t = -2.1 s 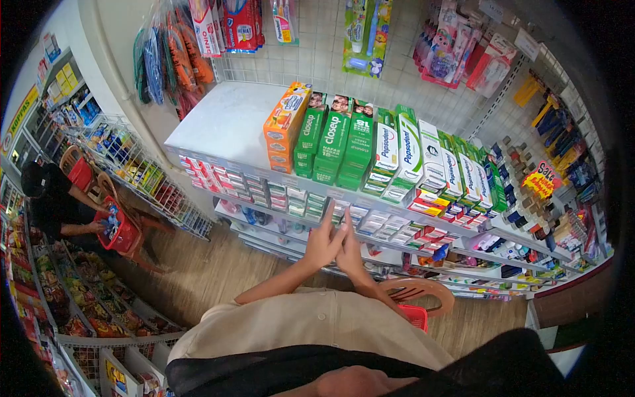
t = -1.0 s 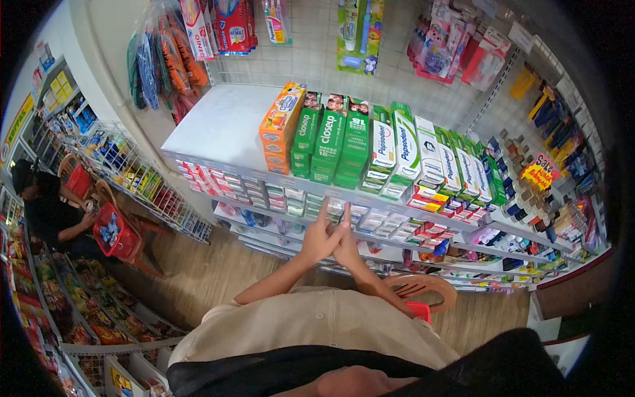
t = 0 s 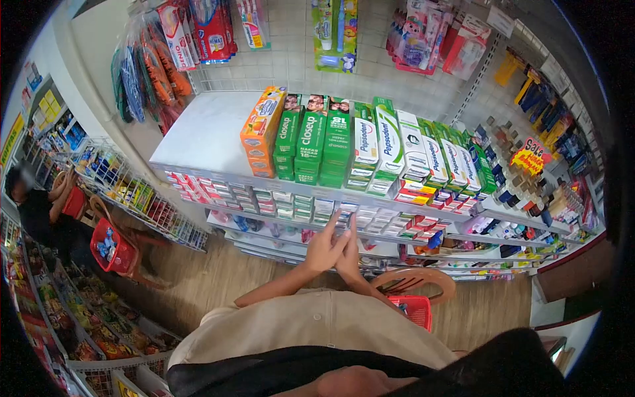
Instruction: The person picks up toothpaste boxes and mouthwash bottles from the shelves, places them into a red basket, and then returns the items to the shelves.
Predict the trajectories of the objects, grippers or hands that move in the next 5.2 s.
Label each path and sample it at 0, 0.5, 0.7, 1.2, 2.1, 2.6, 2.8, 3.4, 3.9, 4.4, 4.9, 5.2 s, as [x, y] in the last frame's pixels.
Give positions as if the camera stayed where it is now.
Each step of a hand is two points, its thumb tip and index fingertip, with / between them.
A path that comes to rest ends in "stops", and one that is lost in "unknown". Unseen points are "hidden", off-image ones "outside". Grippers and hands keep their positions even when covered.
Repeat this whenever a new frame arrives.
left hand: [348, 233]/[337, 208] [345, 231]/[333, 207] [342, 230]/[332, 206] [343, 228]/[331, 205] [345, 233]/[329, 205] [346, 228]/[331, 200] [346, 227]/[331, 201] [334, 230]/[318, 204] [272, 202]/[250, 189] [270, 194]/[251, 185] [276, 192]/[249, 184] [279, 192]/[250, 184]
right hand: [333, 235]/[359, 213] [329, 235]/[353, 211] [329, 235]/[353, 212] [328, 233]/[353, 210] [331, 237]/[352, 212] [333, 232]/[356, 205] [332, 233]/[353, 206] [335, 236]/[356, 209] [336, 263]/[349, 238] stops

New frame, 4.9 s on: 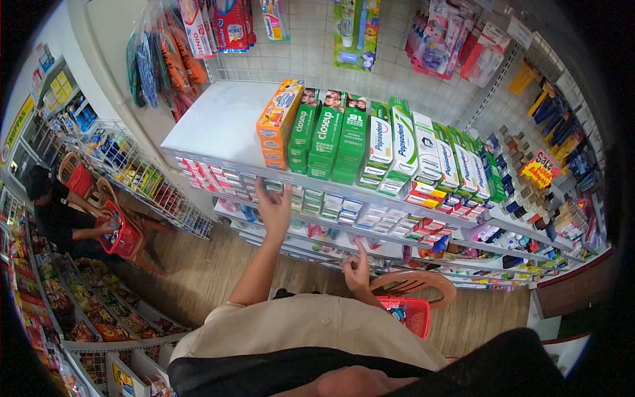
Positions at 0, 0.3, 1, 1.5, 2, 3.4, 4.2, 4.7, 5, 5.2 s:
red toothpaste box with yellow fruit picture: hidden hidden hidden hidden [399, 339] [398, 325] [374, 333] [363, 334] [366, 329] [368, 326]
pink children's toothpaste box: hidden hidden hidden hidden [382, 305] [382, 305] [380, 304] [390, 311] [404, 319] [403, 319]
left hand: [287, 185]/[260, 175] [290, 185]/[262, 175] [280, 195]/[263, 184] [310, 288]/[306, 280] [258, 328]/[257, 331] [357, 335]/[352, 331] [363, 348]/[355, 343] [351, 335]/[345, 339] [355, 331]/[349, 334] [357, 330]/[350, 328]
right hand: [345, 260]/[358, 238] [346, 261]/[357, 238] [346, 265]/[352, 248] [359, 302]/[358, 298] [361, 359]/[360, 356] [385, 326]/[383, 326] [384, 301]/[383, 301] [399, 309]/[393, 306] [414, 313]/[404, 311] [410, 311]/[402, 311]

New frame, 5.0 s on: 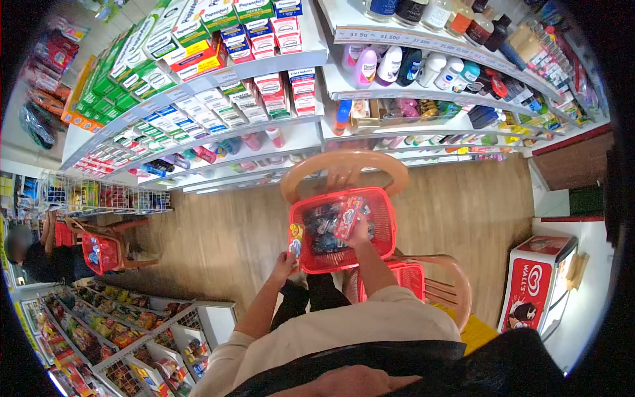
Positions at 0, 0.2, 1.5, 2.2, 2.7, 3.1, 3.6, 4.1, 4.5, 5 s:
red toothpaste box with yellow fruit picture: [295, 243] [289, 239] [137, 250] [110, 251] [100, 214] [103, 198] [110, 169] [92, 177] [75, 206] [59, 165]
pink children's toothpaste box: [347, 218] [341, 218] [166, 235] [141, 232] [131, 191] [138, 178] [148, 151] [127, 162] [95, 185] [59, 160]
left hand: [293, 248]/[294, 252] [290, 246]/[288, 245] [160, 242]/[168, 231] [142, 235]/[155, 220] [137, 204]/[134, 184] [134, 197]/[133, 178] [166, 200]/[141, 182] [148, 215]/[106, 184] [103, 204]/[83, 187] [63, 171]/[65, 156]
right hand: [357, 208]/[343, 207] [345, 206]/[335, 210] [162, 224]/[163, 211] [145, 275]/[120, 234] [142, 222]/[139, 186] [151, 214]/[147, 186] [150, 196]/[149, 176] [133, 198]/[136, 177] [112, 213]/[108, 184] [129, 217]/[118, 190]

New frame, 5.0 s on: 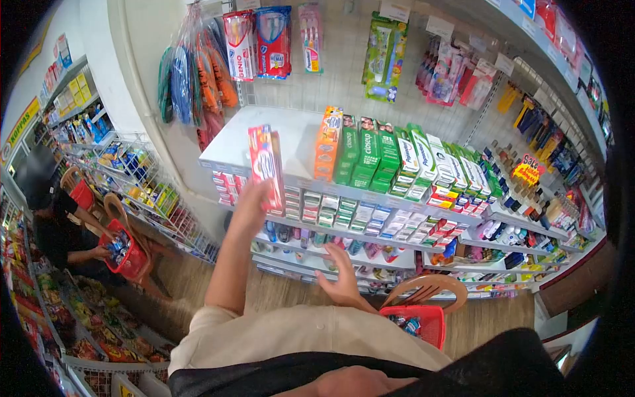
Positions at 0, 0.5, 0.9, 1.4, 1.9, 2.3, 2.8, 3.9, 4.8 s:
red toothpaste box with yellow fruit picture: [276, 174] [291, 141] [298, 158] [300, 165] [298, 163] [296, 161] [298, 154] hidden [284, 151]
pink children's toothpaste box: [263, 164] [279, 131] [300, 136] [306, 146] [304, 145] [303, 144] [302, 141] [266, 165] [257, 124]
left hand: [270, 182]/[265, 166] [277, 129]/[285, 127] [299, 134]/[305, 132] [302, 141]/[294, 130] [310, 174]/[288, 145] [307, 168]/[288, 145] [306, 158]/[289, 148] [277, 190]/[262, 180] [272, 143]/[255, 136]
right hand: [317, 272]/[326, 245] [330, 277]/[339, 258] [331, 279]/[337, 262] [329, 278]/[335, 260] [323, 276]/[328, 259] [324, 276]/[329, 260] [322, 278]/[326, 263] [273, 209]/[272, 178] [293, 213]/[301, 196]

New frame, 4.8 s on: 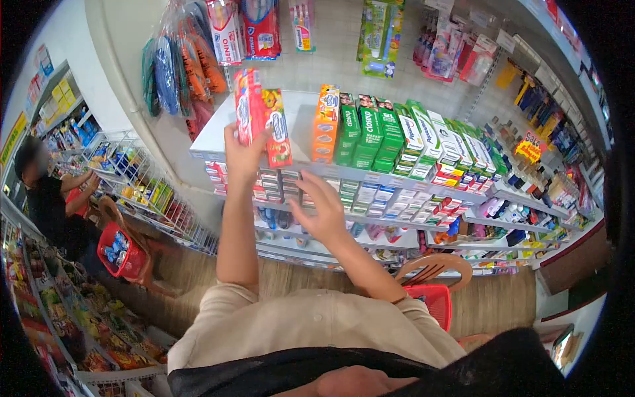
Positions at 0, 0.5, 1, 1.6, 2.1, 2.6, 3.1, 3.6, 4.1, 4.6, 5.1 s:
red toothpaste box with yellow fruit picture: [277, 129] [277, 129] [266, 146] [282, 136] [284, 142] [294, 126] [296, 126] [292, 138] hidden hidden hidden
pink children's toothpaste box: [249, 107] [280, 108] [251, 126] [239, 169] [235, 178] [243, 178] [245, 179] [260, 147] [299, 125] [303, 125] [304, 124]
left hand: [267, 126]/[247, 120] [290, 120]/[271, 116] [266, 141]/[250, 140] [248, 185]/[238, 181] [245, 194]/[235, 189] [250, 194]/[241, 191] [254, 196]/[243, 192] [261, 166]/[243, 151] [306, 136]/[280, 122] [312, 143]/[290, 122] [310, 144]/[291, 121]
right hand: [294, 199]/[302, 181] [306, 229]/[309, 217] [287, 181]/[271, 167] [291, 150]/[284, 141] [297, 143]/[293, 144] [297, 144]/[298, 142] [299, 144]/[300, 143] [311, 177]/[304, 167] [333, 220]/[334, 215] [337, 236]/[338, 231] [337, 242]/[339, 238]

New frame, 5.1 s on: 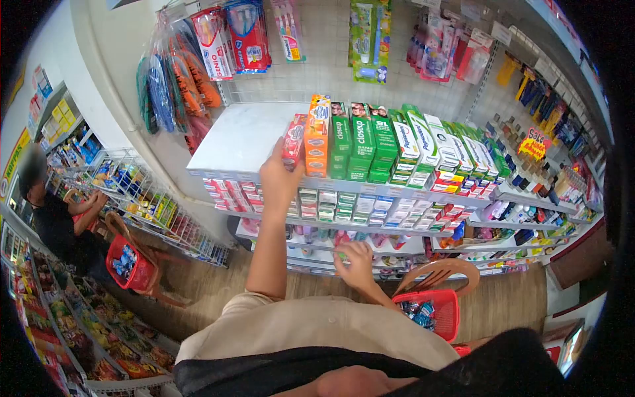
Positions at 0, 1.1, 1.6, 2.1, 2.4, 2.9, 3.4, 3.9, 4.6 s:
left hand: [302, 159]/[282, 136] [303, 163]/[283, 140] [303, 162]/[286, 137] [303, 162]/[287, 137] [302, 163]/[287, 137] [304, 164]/[286, 138] [306, 164]/[285, 140] [305, 162]/[283, 130] [328, 147]/[307, 119]
right hand: [335, 255]/[337, 250] [333, 268]/[334, 265] [332, 271]/[334, 266] [329, 275]/[330, 270] [329, 275]/[331, 273] [330, 276]/[332, 273] [332, 276]/[333, 272] [332, 276]/[333, 273] [336, 279]/[338, 275]

